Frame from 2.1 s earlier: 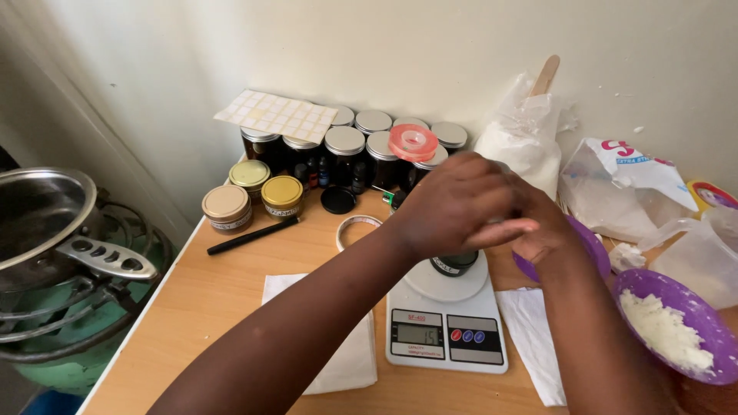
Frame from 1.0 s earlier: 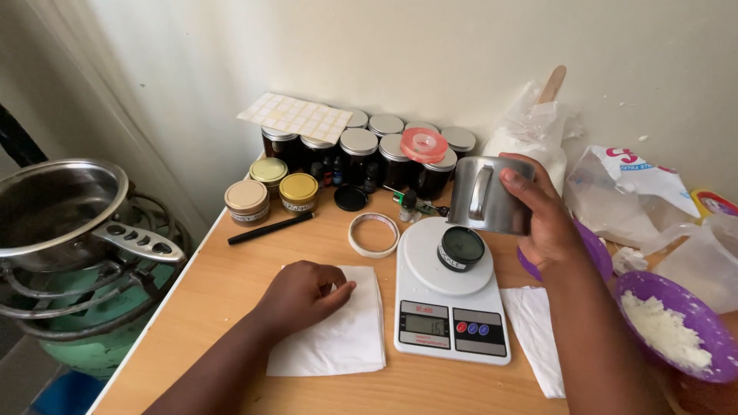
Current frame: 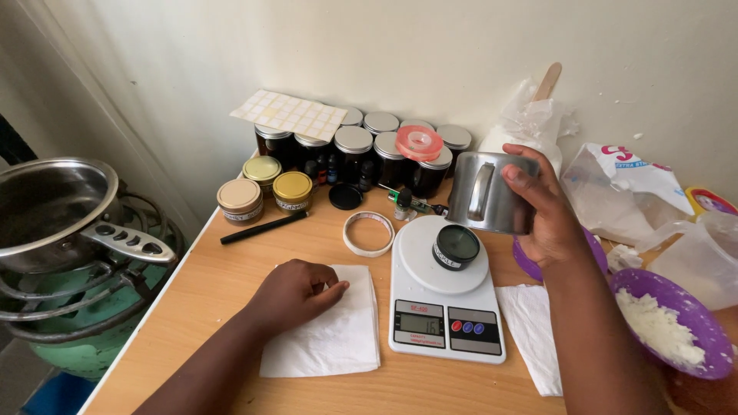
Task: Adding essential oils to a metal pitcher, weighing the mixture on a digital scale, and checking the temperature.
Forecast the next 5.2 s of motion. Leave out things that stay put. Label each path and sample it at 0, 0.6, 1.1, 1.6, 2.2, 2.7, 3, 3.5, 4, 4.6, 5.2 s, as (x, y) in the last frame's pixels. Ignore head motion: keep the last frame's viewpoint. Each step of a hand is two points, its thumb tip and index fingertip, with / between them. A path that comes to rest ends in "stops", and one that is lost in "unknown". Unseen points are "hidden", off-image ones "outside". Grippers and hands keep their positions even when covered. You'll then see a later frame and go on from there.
right hand: (506, 168)/(506, 143) (487, 174)/(495, 154) stops

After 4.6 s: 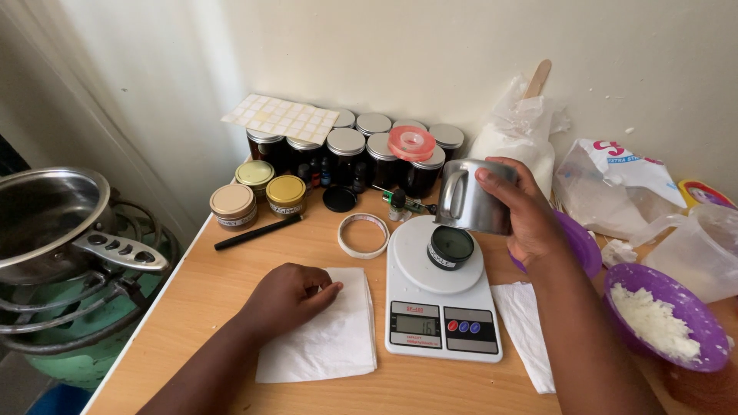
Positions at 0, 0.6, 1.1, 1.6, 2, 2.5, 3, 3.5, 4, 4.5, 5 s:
small steel pitcher with handle: (476, 196) (476, 196) (477, 196) (477, 196) (476, 196) (477, 197) (478, 196) (469, 204) (473, 193) (470, 202) (459, 200)
left hand: (338, 286)/(324, 302) (338, 286)/(324, 302) (338, 285)/(324, 304) (338, 286)/(324, 301) (339, 285)/(324, 302) (338, 286)/(325, 302) (338, 286)/(324, 302) (338, 284)/(325, 301) (334, 272)/(327, 295) (338, 278)/(324, 298) (418, 235)/(429, 192)
right hand: (474, 169)/(487, 157) (475, 169)/(486, 157) (475, 168)/(487, 157) (476, 170)/(488, 158) (475, 169)/(487, 158) (475, 168)/(487, 157) (475, 170)/(487, 159) (463, 177)/(475, 169) (484, 152)/(481, 162) (464, 173)/(487, 169) (453, 170)/(474, 165)

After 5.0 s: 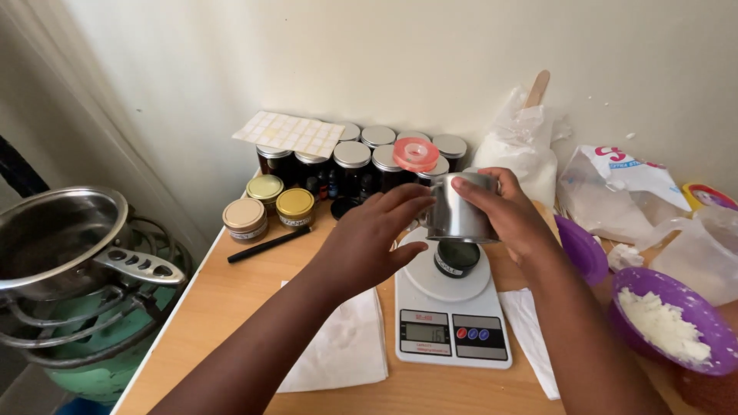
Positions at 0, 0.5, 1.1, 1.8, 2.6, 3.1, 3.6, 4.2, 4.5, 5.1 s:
small steel pitcher with handle: (462, 207) (472, 208) (456, 197) (458, 207) (469, 217) (419, 198) (306, 226) (315, 237) stops
digital probe thermometer: hidden hidden hidden hidden hidden hidden (425, 217) (444, 185) (480, 196) (526, 194)
left hand: (424, 243)/(433, 201) (452, 245)/(445, 226) (442, 234)/(432, 226) (444, 245)/(435, 239) (440, 240)/(444, 240) (408, 216)/(393, 219) (287, 236)/(283, 251) (288, 245)/(289, 256) (284, 242)/(285, 258) (397, 320)/(357, 340)
right hand: (455, 179)/(475, 173) (467, 177)/(483, 175) (487, 174)/(483, 173) (483, 181)/(481, 180) (489, 183)/(481, 182) (466, 186)/(465, 186) (433, 219)/(437, 218) (439, 196)/(444, 191) (487, 183)/(476, 189) (556, 157)/(560, 150)

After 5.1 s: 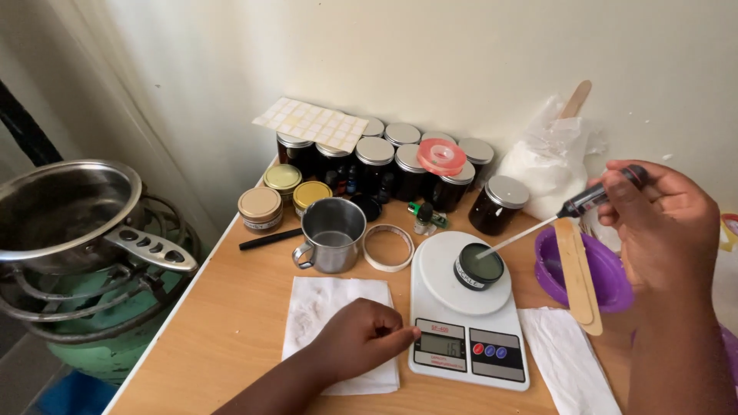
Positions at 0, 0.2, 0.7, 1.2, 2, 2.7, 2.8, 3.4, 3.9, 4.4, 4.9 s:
digital probe thermometer: (568, 211) (557, 218) (533, 225) (524, 228) (523, 230) (520, 228) (519, 224) (526, 228) (529, 224) (526, 221) (531, 228)
left hand: (417, 330)/(373, 347) (417, 342)/(371, 348) (401, 309)/(363, 330) stops
right hand: (605, 175)/(608, 167) (583, 179)/(594, 173) (539, 194)/(551, 173) (531, 199)/(542, 179) (527, 200)/(538, 183) (529, 199)/(540, 182) (528, 198)/(540, 180) (532, 197)/(543, 184) (538, 192)/(550, 180) stops

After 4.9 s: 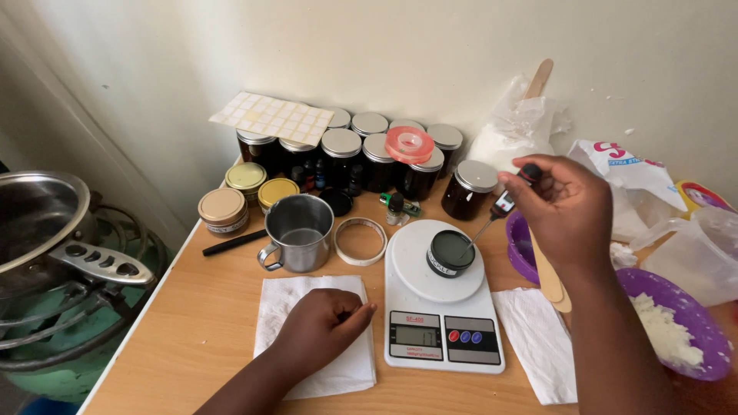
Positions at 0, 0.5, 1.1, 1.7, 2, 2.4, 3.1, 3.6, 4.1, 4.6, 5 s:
digital probe thermometer: (498, 212) (490, 214) (501, 210) (495, 214) (488, 216) (499, 214) (494, 216) (486, 208) (490, 216) (482, 213) (493, 215)
right hand: (503, 177)/(514, 164) (496, 179)/(506, 167) (503, 178)/(515, 163) (498, 180)/(507, 167) (492, 186)/(500, 167) (502, 179)/(509, 164) (497, 181)/(504, 166) (491, 183)/(502, 163) (494, 183)/(501, 168) (485, 192)/(494, 169) (494, 184)/(501, 167)

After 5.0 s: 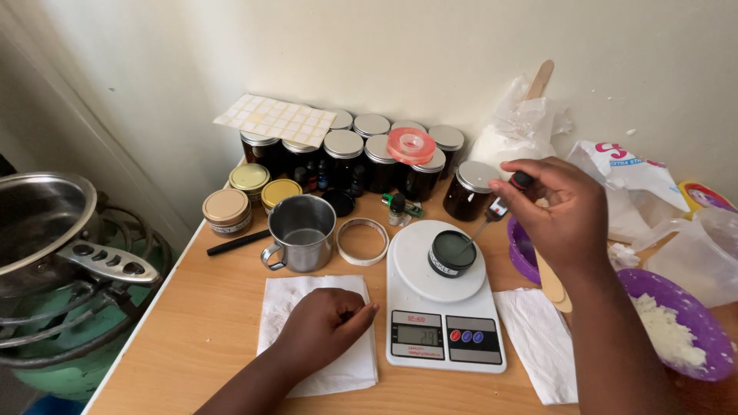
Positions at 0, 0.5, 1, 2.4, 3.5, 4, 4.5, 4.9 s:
digital probe thermometer: (494, 214) (490, 215) (522, 200) (531, 197) (431, 250) (455, 231) stops
square white paper napkin: (317, 333) (317, 333) (317, 333) (307, 299) (360, 346) (361, 347) (357, 340) (354, 337)
left hand: (376, 304)/(337, 325) (377, 305)/(337, 326) (370, 300)/(335, 325) (303, 251)/(307, 263) (377, 304)/(383, 307) (375, 295)/(377, 306) (372, 291)/(343, 312) (369, 291)/(370, 300)
right hand: (494, 184)/(501, 166) (491, 187)/(498, 171) (541, 163)/(552, 149) (548, 161)/(563, 153) (451, 207)/(447, 199) (484, 188)/(481, 179) (487, 185)/(485, 179) (491, 185)/(490, 177)

